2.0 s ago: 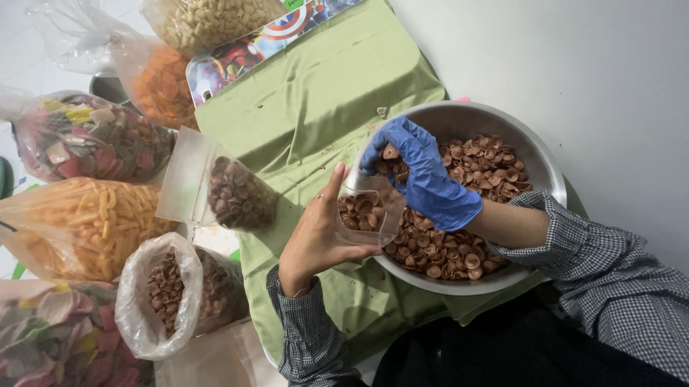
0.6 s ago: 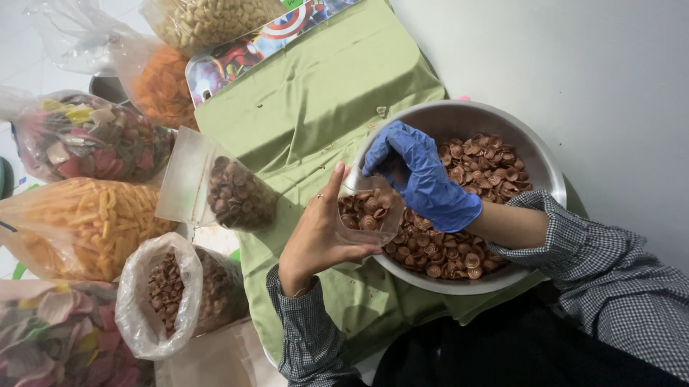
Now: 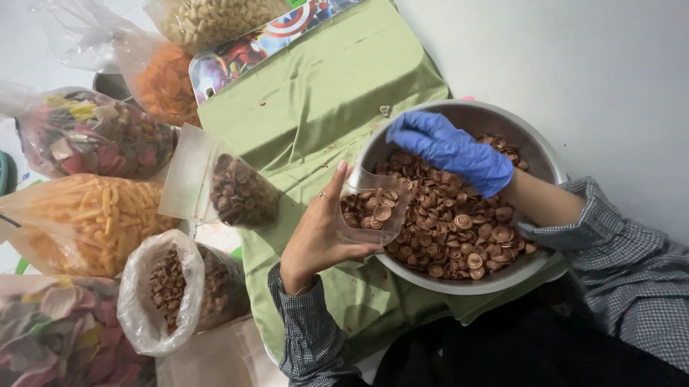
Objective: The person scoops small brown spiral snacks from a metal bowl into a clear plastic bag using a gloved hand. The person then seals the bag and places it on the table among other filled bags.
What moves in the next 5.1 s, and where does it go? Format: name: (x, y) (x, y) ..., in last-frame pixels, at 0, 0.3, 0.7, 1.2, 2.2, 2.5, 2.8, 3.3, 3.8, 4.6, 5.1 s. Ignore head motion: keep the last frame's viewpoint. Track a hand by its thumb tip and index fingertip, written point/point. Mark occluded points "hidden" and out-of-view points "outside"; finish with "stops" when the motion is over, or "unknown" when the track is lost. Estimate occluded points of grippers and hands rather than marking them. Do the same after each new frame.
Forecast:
handful of brown spiral snacks: hidden hidden hidden hidden hidden hidden hidden (417, 161) (420, 148) (379, 163) (382, 169)
right hand: (390, 139)/(388, 140) (420, 208)/(407, 155) (424, 217)/(409, 163) (419, 220)/(405, 170) (426, 205)/(402, 171) (425, 198)/(405, 179) (415, 199)/(397, 177) (403, 151)/(398, 142) (408, 124)/(398, 132) (370, 128)/(372, 136) (378, 131)/(375, 139)

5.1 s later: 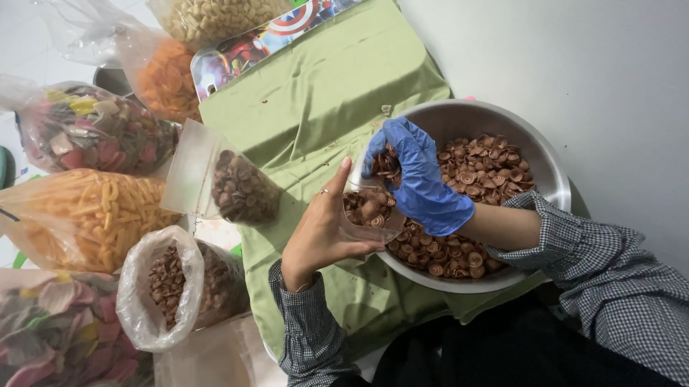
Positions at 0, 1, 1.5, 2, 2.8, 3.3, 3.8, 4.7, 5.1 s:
clear zip bag of brown snacks: (371, 211) (372, 212) (373, 212) (373, 211) (316, 234) (327, 213) (326, 213) (332, 259) (336, 258)
left hand: (384, 254)/(346, 160) (384, 254)/(347, 158) (385, 253)/(347, 158) (392, 258)/(353, 158) (302, 270)/(269, 207) (334, 237)/(306, 210) (327, 248)/(273, 157) (326, 228)/(322, 237) (334, 240)/(333, 244)
right hand: (383, 127)/(379, 135) (393, 128)/(378, 139) (397, 117)/(373, 128) (386, 129)/(380, 144) (396, 136)/(383, 149) (338, 242)/(361, 225) (359, 238)/(354, 229) (350, 251)/(352, 223) (355, 253)/(349, 243)

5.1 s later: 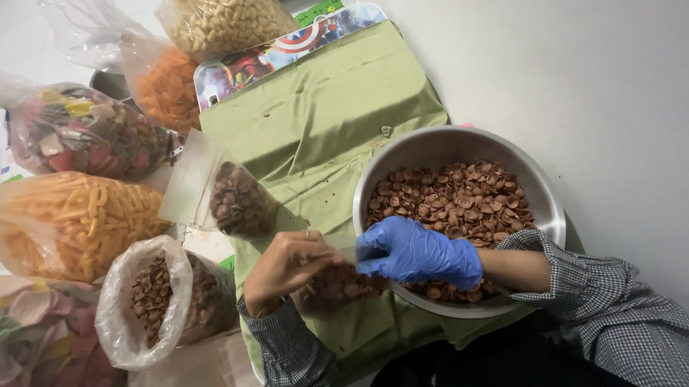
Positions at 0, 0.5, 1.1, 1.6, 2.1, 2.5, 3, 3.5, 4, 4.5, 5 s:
clear zip bag of brown snacks: (338, 279) (340, 277) (341, 289) (345, 289) (344, 291) (344, 290) (344, 290) (345, 290) (345, 293) (345, 293) (333, 283)
left hand: (337, 261)/(336, 265) (331, 262)/(331, 259) (338, 276)/(338, 273) (331, 265)/(329, 266) (336, 270)/(335, 268) (332, 269)/(332, 269) (339, 279)/(345, 276) (342, 279)/(350, 280) (348, 288)/(353, 285) (351, 290)/(356, 287) (324, 269)/(329, 270)
right hand: (356, 275)/(351, 265) (355, 277)/(354, 264) (349, 286)/(349, 273) (345, 282)/(349, 268) (344, 279)/(347, 271) (344, 278)/(349, 269) (350, 284)/(350, 271) (356, 284)/(351, 274) (356, 290)/(347, 277) (356, 292)/(349, 279) (362, 289)/(358, 269)

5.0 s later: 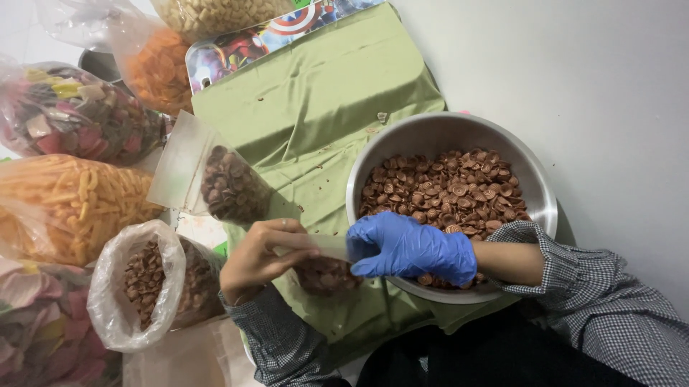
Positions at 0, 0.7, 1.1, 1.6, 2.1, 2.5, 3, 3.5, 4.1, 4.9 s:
clear zip bag of brown snacks: (325, 267) (323, 269) (322, 269) (324, 270) (325, 272) (334, 276) (337, 275) (337, 274) (344, 274) (346, 276)
left hand: (315, 253)/(320, 253) (307, 257)/(311, 252) (307, 258)/(309, 255) (309, 260)/(312, 258) (312, 264)/(315, 258) (333, 268)/(333, 265) (329, 266)/(329, 267) (311, 265)/(311, 267) (325, 253)/(313, 262) (329, 260)/(329, 259)
right hand: (354, 273)/(350, 254) (375, 283)/(377, 273) (370, 279)/(373, 269) (363, 274)/(367, 267) (364, 275)/(365, 270) (354, 277)/(349, 261) (362, 283)/(361, 265) (362, 288)/(360, 274) (351, 275)/(346, 262) (347, 269)/(338, 258)

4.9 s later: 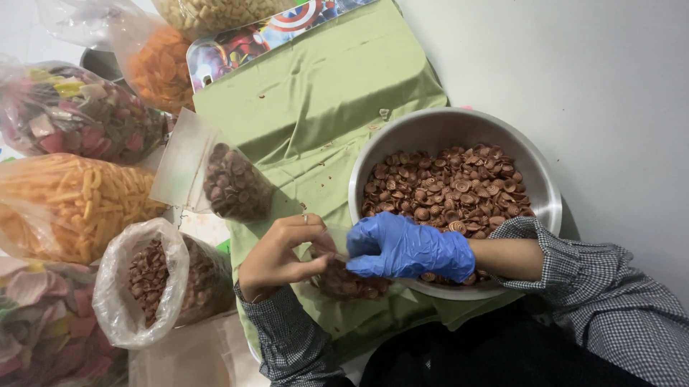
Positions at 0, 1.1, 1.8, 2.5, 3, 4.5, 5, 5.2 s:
clear zip bag of brown snacks: (349, 273) (349, 277) (351, 282) (355, 286) (355, 287) (356, 286) (355, 284) (349, 280)
left hand: (332, 257)/(331, 256) (330, 257)/(327, 259) (338, 264)/(333, 268) (344, 270)/(340, 273) (344, 269)/(339, 270) (345, 269)/(342, 268) (341, 267)/(339, 267) (329, 263)/(325, 261)
right hand: (349, 266)/(340, 255) (348, 269)/(342, 259) (346, 274)/(346, 266) (349, 277)/(354, 271) (351, 277)/(349, 268) stops

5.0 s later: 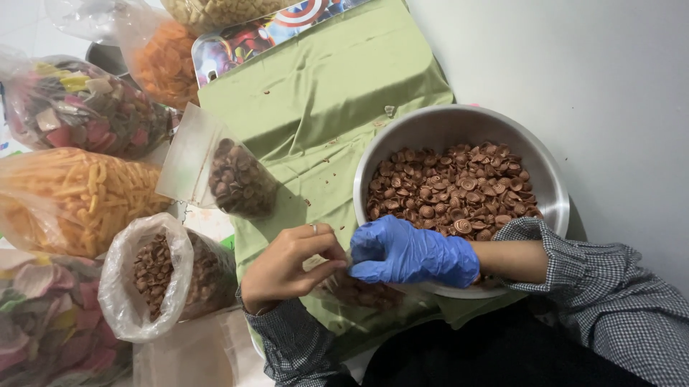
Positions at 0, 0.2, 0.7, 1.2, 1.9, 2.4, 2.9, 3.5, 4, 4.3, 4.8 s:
clear zip bag of brown snacks: (360, 282) (354, 278) (359, 280) (358, 278) (351, 272) (351, 275) (352, 275) (351, 274) (346, 270) stops
left hand: (346, 264)/(344, 264) (334, 260)/(330, 258) (354, 266)/(345, 266) (353, 260)/(341, 263) (359, 262)/(355, 267) (358, 263)/(352, 270) (357, 262)/(339, 268) (353, 265)/(346, 270) (344, 257)/(343, 263) (342, 259)/(343, 261) (344, 258)/(344, 256)

